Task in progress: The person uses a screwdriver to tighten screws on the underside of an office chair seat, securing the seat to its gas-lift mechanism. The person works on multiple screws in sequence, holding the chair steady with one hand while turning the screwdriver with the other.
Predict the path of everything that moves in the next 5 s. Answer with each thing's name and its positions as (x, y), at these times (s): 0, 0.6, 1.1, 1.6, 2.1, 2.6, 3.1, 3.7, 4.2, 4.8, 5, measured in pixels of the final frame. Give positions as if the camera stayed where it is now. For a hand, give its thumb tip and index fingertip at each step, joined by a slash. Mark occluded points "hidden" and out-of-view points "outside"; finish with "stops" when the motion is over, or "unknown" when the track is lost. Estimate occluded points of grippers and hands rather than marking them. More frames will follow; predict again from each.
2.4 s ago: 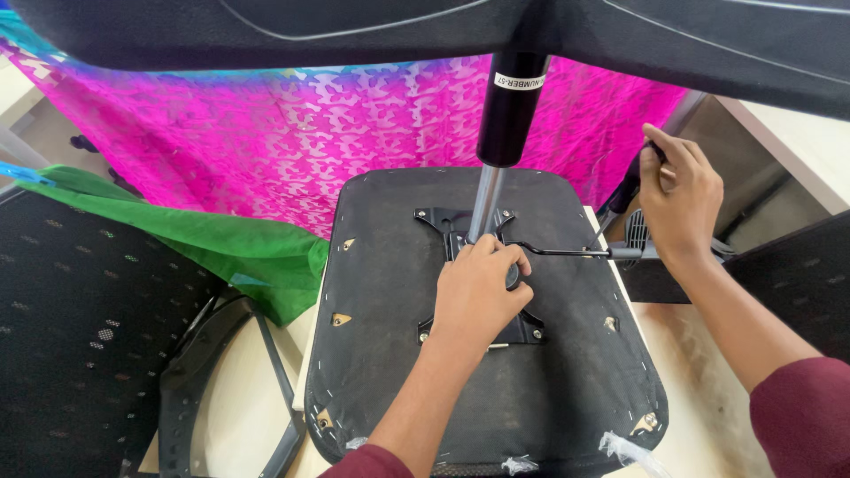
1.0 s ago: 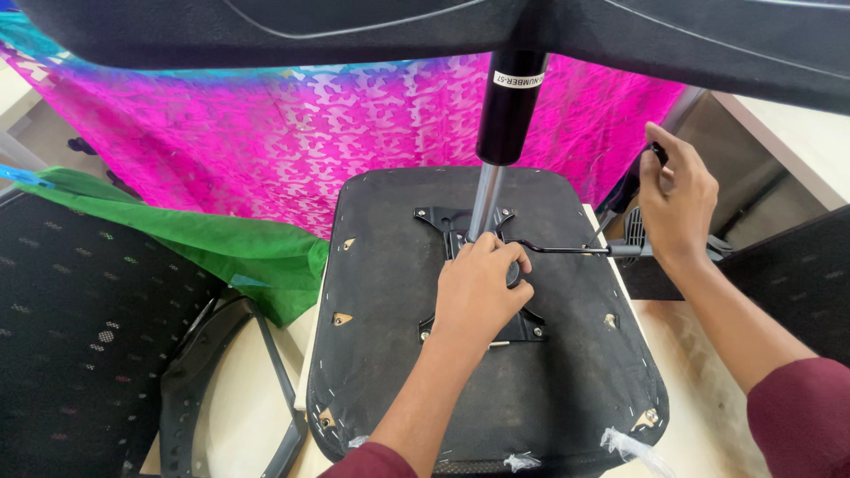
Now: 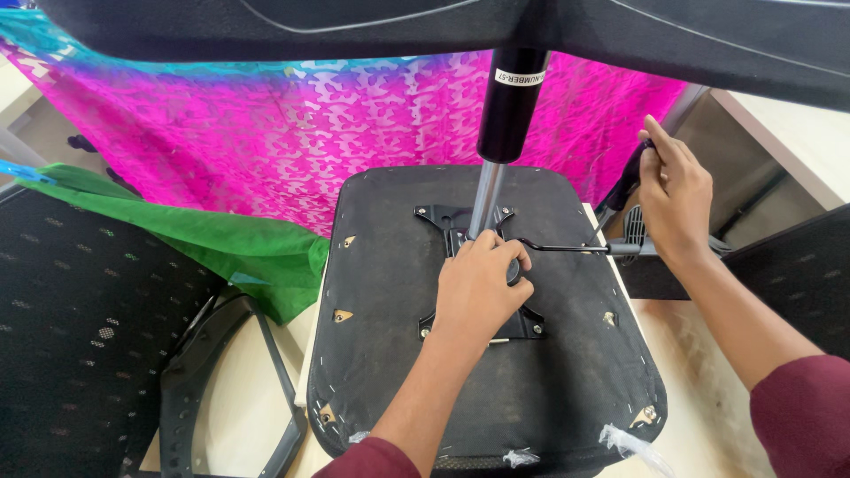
black-handled screwdriver: (626, 182) (623, 181) (620, 178) (628, 176) (634, 182) (658, 171) (559, 254) (409, 297) (373, 327) (332, 336) (321, 337)
silver screw: hidden hidden hidden hidden hidden (464, 350) (463, 356) (389, 383) (324, 407) stops
left hand: (522, 285)/(520, 270) (521, 285)/(518, 271) (521, 283)/(518, 270) (520, 284)/(517, 270) (522, 282)/(520, 258) (426, 313)/(420, 308) (463, 361)/(450, 354) (338, 406)/(330, 392) (331, 411)/(326, 393) (332, 417)/(319, 403) (333, 415)/(322, 403)
right hand: (646, 149)/(645, 117) (635, 147)/(640, 126) (634, 146)/(634, 117) (631, 149)/(649, 137) (629, 156)/(666, 151) (669, 152)/(698, 154) (574, 286)/(614, 238) (418, 293)/(430, 262) (367, 315)/(378, 290) (310, 335)/(323, 298) (297, 340)/(308, 297)

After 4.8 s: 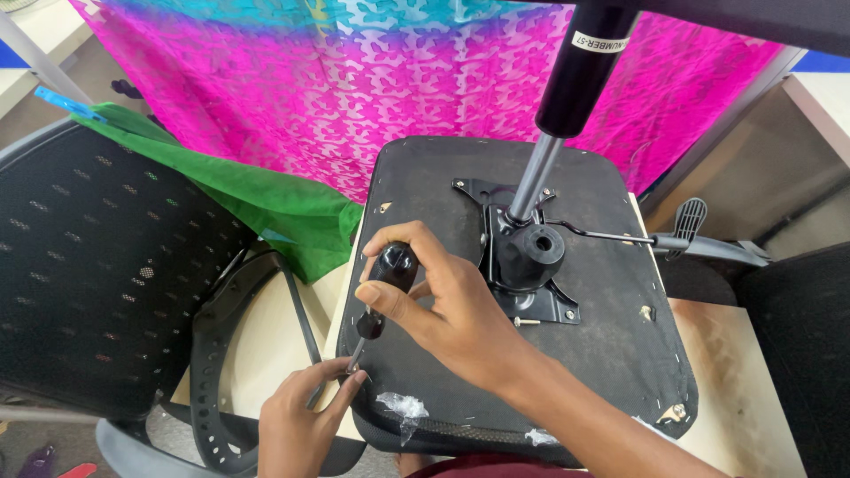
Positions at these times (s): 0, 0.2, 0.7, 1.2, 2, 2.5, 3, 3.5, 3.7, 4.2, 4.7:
black-handled screwdriver: (382, 295) (372, 294) (371, 293) (371, 294) (331, 313) (341, 311) (327, 318) (332, 313) (319, 314) (305, 314) (317, 325)
left hand: (359, 379)/(347, 364) (360, 378)/(350, 365) (360, 376)/(349, 366) (363, 372)/(347, 364) (360, 376)/(353, 357) (361, 376)/(350, 359) (359, 376)/(347, 356) (367, 364)/(317, 328) (351, 335)/(317, 316) (338, 337)/(317, 312) (339, 351)/(283, 311)
right hand: (363, 291)/(373, 256) (351, 294)/(360, 253) (351, 289)/(361, 251) (349, 292)/(362, 255) (344, 301)/(298, 258) (319, 325)/(307, 280) (336, 309)/(292, 266) (310, 325)/(294, 283) (332, 303)/(292, 262) (313, 316)/(276, 273) (291, 350)/(277, 304)

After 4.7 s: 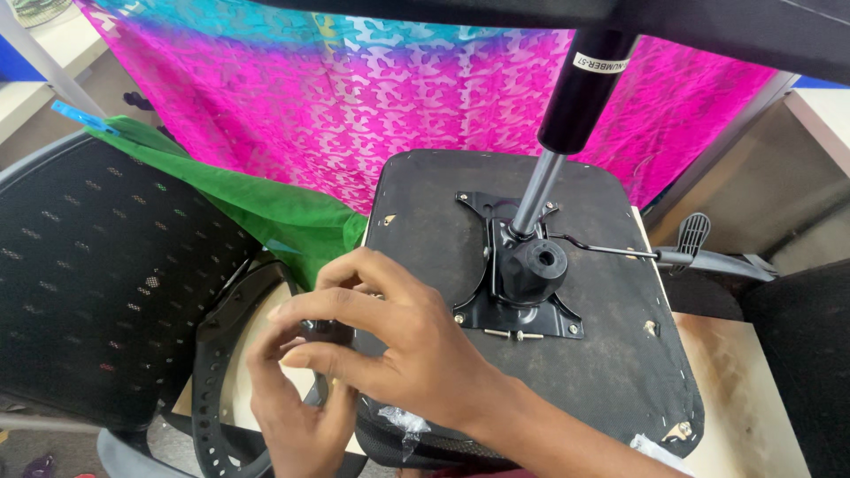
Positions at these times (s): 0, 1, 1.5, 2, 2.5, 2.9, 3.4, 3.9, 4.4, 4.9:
black-handled screwdriver: (325, 335) (310, 336) (328, 344) (313, 337) (327, 335) (326, 335) (325, 335) (317, 328) (345, 331) (365, 334)
left hand: (345, 360)/(291, 319) (321, 361)/(314, 330) (336, 362)/(301, 337) (346, 358)/(311, 342) (344, 368)/(321, 339) (349, 376)/(319, 334) (349, 372)/(327, 339) (348, 363)/(336, 333) (359, 371)/(315, 336) (359, 367)/(333, 334)
right hand: (300, 360)/(287, 313) (308, 351)/(277, 308) (304, 363)/(294, 317) (321, 337)/(282, 303) (302, 351)/(272, 300) (302, 352)/(276, 305) (309, 362)/(287, 308) (325, 337)/(288, 287) (328, 346)/(304, 300) (337, 361)/(315, 299)

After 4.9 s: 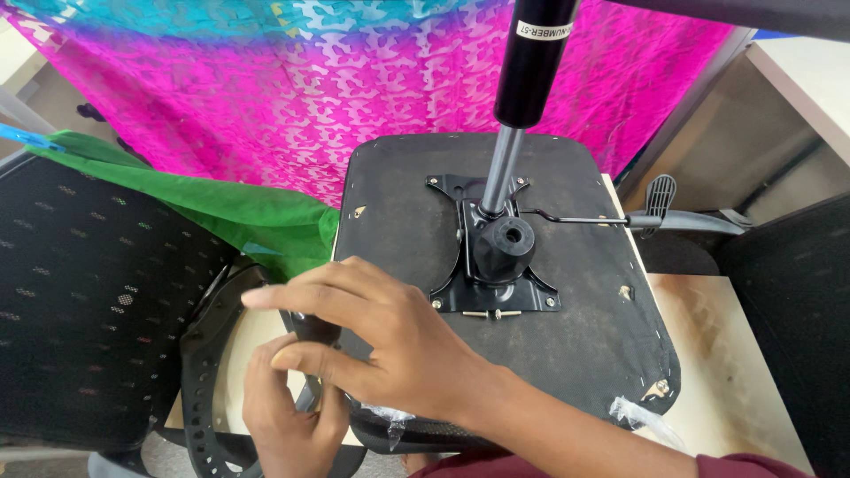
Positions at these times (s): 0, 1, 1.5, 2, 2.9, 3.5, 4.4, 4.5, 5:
black-handled screwdriver: (316, 331) (318, 323) (297, 321) (299, 324) (295, 328) (305, 340) (317, 331) (301, 328) (313, 325)
left hand: (331, 364)/(300, 334) (329, 357)/(285, 328) (317, 348)/(302, 328) (323, 364)/(297, 328) (325, 354)/(303, 328) (331, 366)/(285, 325) (331, 358)/(306, 331) (325, 351)/(309, 331) (327, 362)/(302, 325)
right hand: (289, 362)/(258, 300) (298, 350)/(279, 301) (304, 322)/(271, 285) (290, 342)/(263, 297) (306, 335)/(263, 297) (286, 354)/(264, 322) (299, 354)/(278, 312) (316, 326)/(267, 284) (301, 339)/(270, 300)

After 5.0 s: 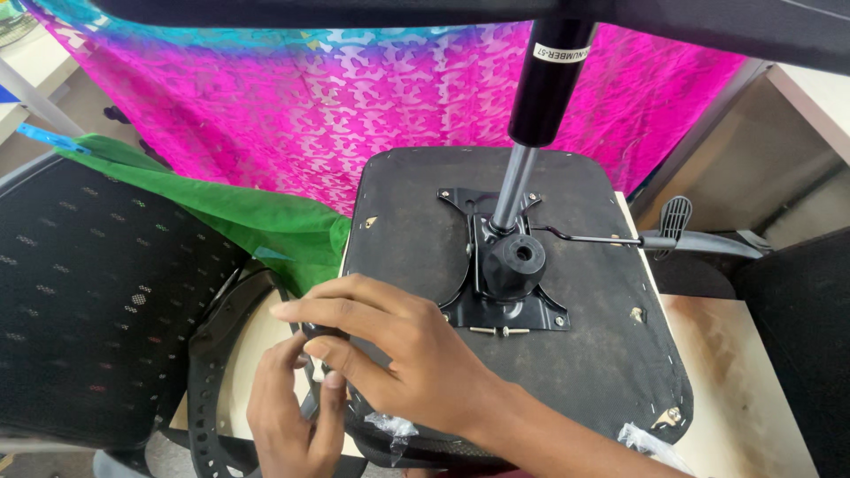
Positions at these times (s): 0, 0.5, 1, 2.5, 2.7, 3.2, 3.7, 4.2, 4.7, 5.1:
black-handled screwdriver: (323, 335) (324, 340) (320, 352) (311, 352) (313, 340) (317, 348) (298, 341) (301, 343) (308, 353) (302, 353)
left hand: (335, 370)/(311, 332) (334, 376)/(303, 339) (330, 379)/(310, 344) (343, 370)/(312, 349) (329, 379)/(312, 347) (335, 381)/(310, 348) (323, 366)/(306, 344) (320, 376)/(309, 346) (330, 383)/(294, 348) (330, 378)/(304, 351)
right hand: (310, 348)/(281, 308) (305, 354)/(281, 311) (305, 365)/(273, 327) (297, 372)/(265, 332) (296, 354)/(270, 310) (296, 372)/(272, 324) (309, 348)/(273, 309) (288, 358)/(253, 316) (288, 381)/(267, 329) (289, 376)/(264, 332)

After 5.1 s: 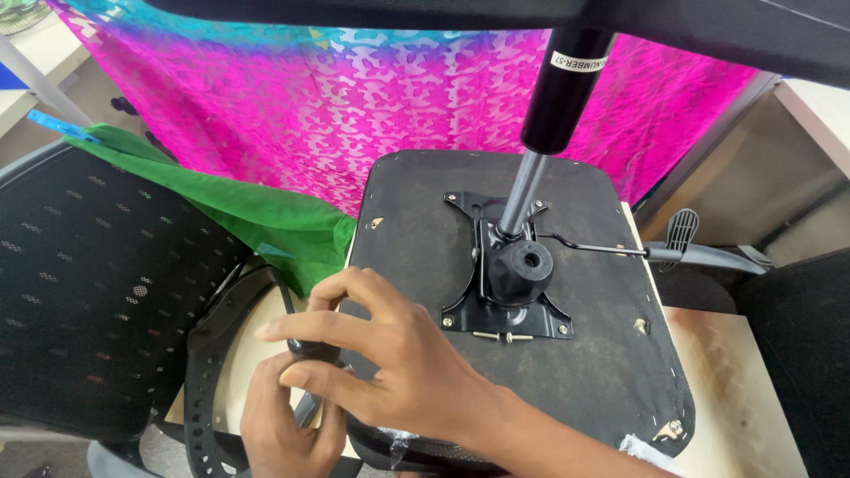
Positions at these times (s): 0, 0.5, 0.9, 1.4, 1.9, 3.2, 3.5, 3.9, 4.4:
black-handled screwdriver: (315, 353) (304, 348) (307, 345) (322, 332) (338, 335) (338, 325) (342, 333) (344, 336) (332, 330)
left hand: (337, 378)/(312, 351) (333, 373)/(315, 345) (336, 378)/(314, 342) (338, 362)/(325, 340) (342, 367)/(325, 337) (344, 363)/(322, 337) (340, 365)/(322, 336) (315, 360)/(314, 328) (322, 361)/(310, 336)
right hand: (301, 376)/(279, 330) (318, 354)/(277, 311) (318, 351)/(274, 305) (316, 345)/(288, 298) (320, 353)/(303, 310) (336, 342)/(309, 292) (332, 358)/(318, 313) (325, 358)/(312, 317) (342, 327)/(312, 288)

